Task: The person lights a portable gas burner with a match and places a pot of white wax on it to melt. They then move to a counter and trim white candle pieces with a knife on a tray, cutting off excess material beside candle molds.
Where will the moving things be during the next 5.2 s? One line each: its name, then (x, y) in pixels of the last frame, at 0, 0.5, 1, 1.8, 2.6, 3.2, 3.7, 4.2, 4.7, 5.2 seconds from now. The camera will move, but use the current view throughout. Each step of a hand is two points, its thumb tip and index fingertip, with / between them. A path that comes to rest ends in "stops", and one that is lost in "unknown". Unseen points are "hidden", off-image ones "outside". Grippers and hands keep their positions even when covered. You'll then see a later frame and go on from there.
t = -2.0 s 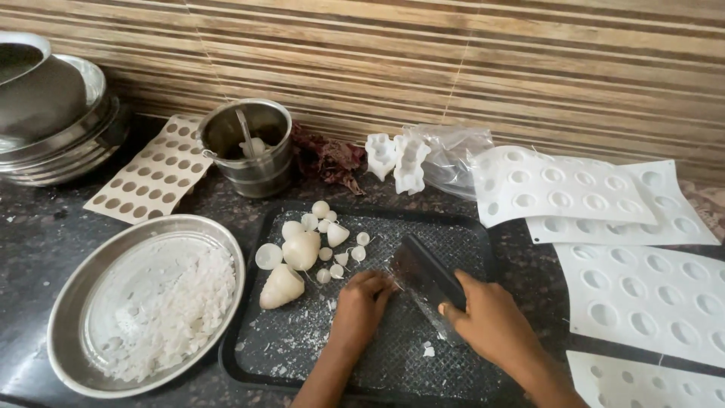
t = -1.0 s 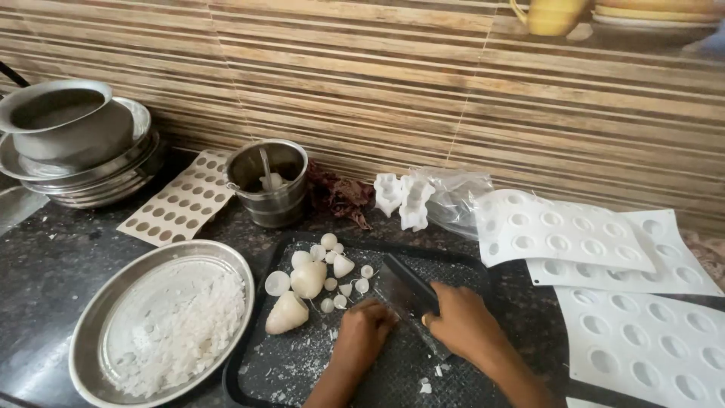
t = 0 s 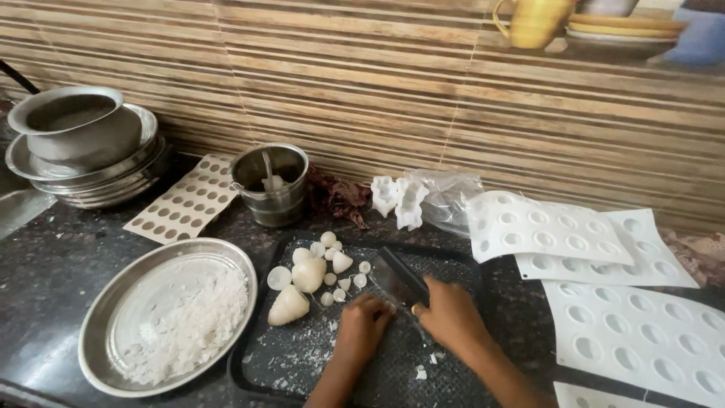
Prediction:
steel scraper blade with black handle: (400, 286) (425, 280) (406, 297) (414, 292) (402, 300) (399, 297) (401, 291) (401, 300) stops
left hand: (390, 315)/(388, 311) (386, 312)/(383, 300) (384, 320)/(378, 305) (382, 311)/(374, 308) (373, 304)/(360, 294) (353, 301)/(358, 292) (374, 310)/(373, 298) (376, 314)/(373, 307) (372, 315)/(375, 310) (372, 317)/(379, 311)
right hand: (415, 308)/(424, 288) (433, 302)/(448, 288) (420, 319)/(435, 279) (428, 315)/(436, 280) (414, 320)/(423, 291) (411, 318)/(421, 286) (414, 314)/(424, 286) (416, 324)/(425, 288) (419, 324)/(427, 283) (418, 320)/(424, 278)

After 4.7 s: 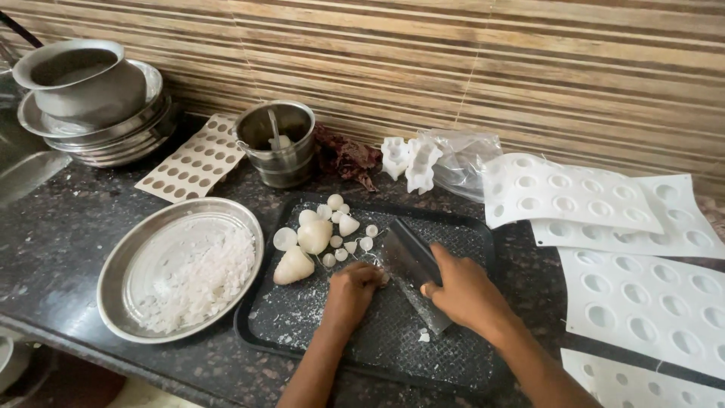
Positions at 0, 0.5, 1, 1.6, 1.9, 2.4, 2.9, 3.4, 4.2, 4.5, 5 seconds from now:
steel scraper blade with black handle: (411, 267) (411, 265) (412, 262) (390, 258) (385, 262) (391, 269) (373, 250) (363, 238) (418, 243) (415, 255) (398, 247)
left hand: (377, 278)/(380, 273) (378, 280)/(384, 275) (382, 279)/(384, 277) (385, 283)/(381, 279) (382, 284)/(377, 280) (370, 287)/(365, 282) (363, 280)/(367, 277) (370, 276)/(372, 272) (380, 274)/(385, 255) (391, 272)/(386, 266) (383, 272)/(386, 267)
right hand: (424, 288)/(435, 248) (423, 285)/(431, 243) (423, 280)/(431, 240) (410, 288)/(412, 248) (403, 290)/(409, 258) (397, 295)/(418, 254) (390, 277)/(396, 240) (387, 268)/(388, 237) (431, 261)/(441, 225) (429, 276)/(440, 239) (419, 273)/(421, 238)

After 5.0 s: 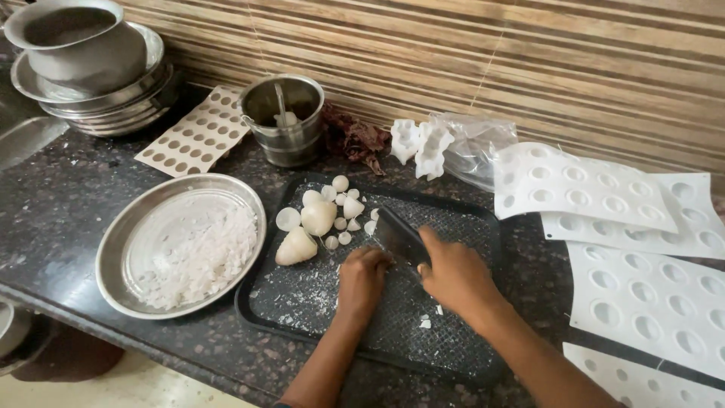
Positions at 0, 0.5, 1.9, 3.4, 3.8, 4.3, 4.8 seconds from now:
steel scraper blade with black handle: (400, 239) (403, 241) (399, 234) (436, 216) (406, 227) (394, 227) (385, 221)
left hand: (383, 263)/(387, 258) (394, 261)/(384, 250) (394, 264)/(392, 258) (374, 253)/(381, 240) (393, 256)/(381, 246) (385, 255)/(384, 250) (384, 256)/(384, 252)
right hand: (421, 267)/(425, 230) (425, 265)/(428, 235) (423, 261)/(423, 227) (447, 238)/(462, 193) (425, 250)/(427, 210) (415, 250)/(415, 214) (410, 245)/(405, 209)

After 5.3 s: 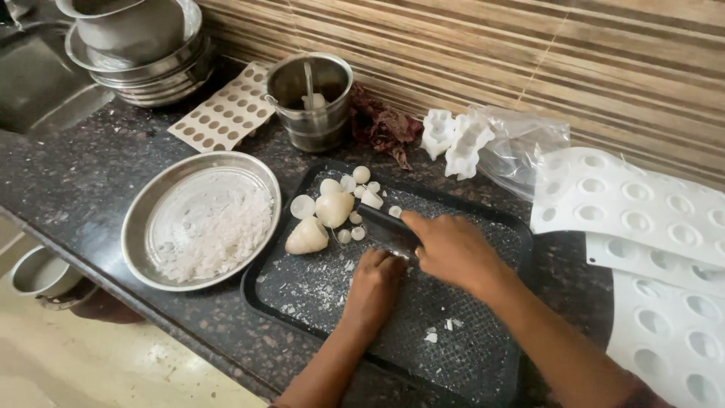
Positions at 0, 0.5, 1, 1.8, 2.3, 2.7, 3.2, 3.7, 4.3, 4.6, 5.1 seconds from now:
steel scraper blade with black handle: (386, 231) (382, 227) (401, 239) (394, 239) (389, 232) (425, 235) (449, 258) (431, 261) (382, 264) (387, 262) (378, 259)
small white candle piece: hidden hidden hidden hidden hidden (408, 264) (385, 297) (377, 291) (362, 278) stops
left hand: (397, 269)/(400, 262) (400, 277)/(403, 271) (405, 278)/(400, 275) (404, 276)/(403, 270) (403, 276)/(401, 270) (406, 281)/(405, 269) (306, 278)/(301, 265) (378, 294)/(378, 281) (359, 280)/(360, 271) (367, 283)/(362, 273) (360, 279)/(363, 272)
right hand: (418, 250)/(406, 220) (419, 243)/(401, 216) (433, 262)/(422, 219) (429, 263)/(416, 232) (420, 257)/(408, 227) (444, 265)/(454, 211) (461, 286)/(488, 237) (441, 290)/(463, 244) (395, 301)/(412, 260) (401, 298)/(417, 260) (393, 293)/(406, 256)

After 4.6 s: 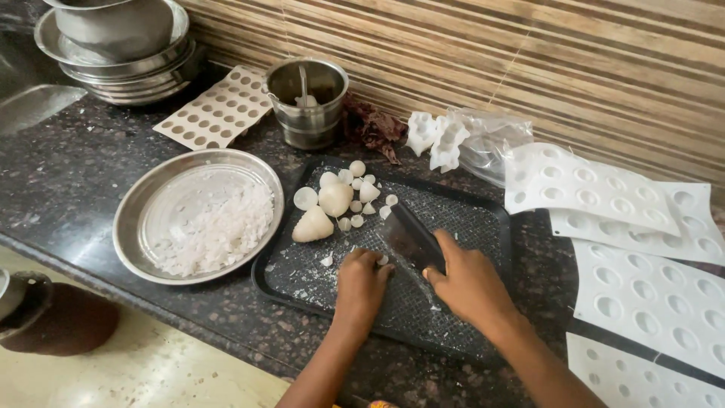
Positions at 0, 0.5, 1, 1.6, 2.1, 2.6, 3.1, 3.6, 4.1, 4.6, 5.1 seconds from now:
steel scraper blade with black handle: (411, 243) (402, 240) (388, 235) (397, 236) (382, 234) (376, 229) (387, 236) (423, 225) (462, 247) (442, 238) (451, 242)
small white candle piece: (383, 261) (384, 262) hidden hidden hidden hidden (359, 246) (360, 251) hidden hidden hidden
small round white candle piece: (392, 199) (392, 199) (392, 199) (392, 199) (392, 199) (392, 199) (392, 199) (392, 199) (392, 199) (392, 199) (394, 230)
left hand: (387, 266)/(381, 258) (379, 263)/(381, 258) (377, 265)/(382, 261) (378, 264)/(374, 257) (358, 251)/(361, 249) (348, 246)/(357, 249) (355, 247)/(359, 240) (353, 260)/(350, 234) (424, 260)/(426, 256) (368, 197)/(380, 192) (385, 206)/(385, 201)
right hand: (427, 273)/(438, 239) (419, 270)/(427, 236) (411, 265)/(414, 236) (412, 270)/(418, 225) (382, 269)/(411, 232) (372, 263)/(400, 234) (384, 258)/(416, 232) (420, 249)/(459, 226) (459, 271)/(499, 248) (441, 263)/(476, 238) (448, 269)/(481, 250)

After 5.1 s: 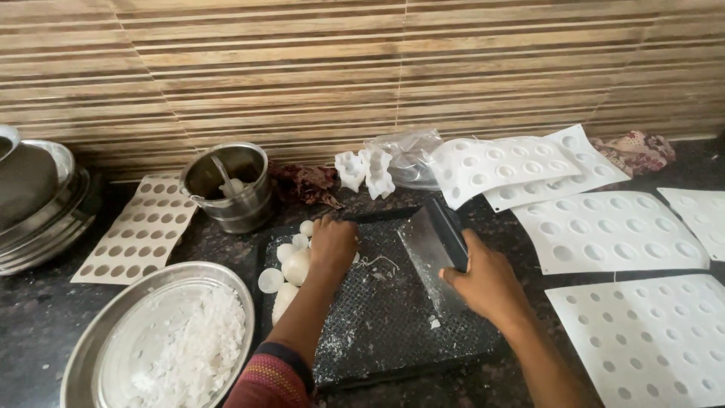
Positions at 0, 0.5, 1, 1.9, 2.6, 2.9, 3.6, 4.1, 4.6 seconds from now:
steel scraper blade with black handle: (434, 249) (416, 262) (402, 270) (398, 264) (410, 271) (429, 269) (415, 276) (413, 276) (410, 273)
small round white candle piece: (370, 262) (390, 290) hidden hidden (390, 290) (388, 288) (388, 285) (388, 285) hidden
left hand: (357, 243)/(355, 239) (390, 291)/(392, 280) (384, 290)/(384, 283) (388, 291)/(385, 282) (388, 290)/(386, 286) (388, 290)/(386, 281) (385, 288)/(386, 279) (386, 287)/(386, 282) (382, 289)/(387, 288)
right hand: (443, 274)/(460, 244) (427, 290)/(450, 247) (412, 301)/(428, 265) (411, 289)/(419, 248) (419, 289)/(430, 257) (434, 289)/(448, 252) (424, 297)/(440, 258) (424, 299)/(441, 258) (421, 298)/(430, 257)

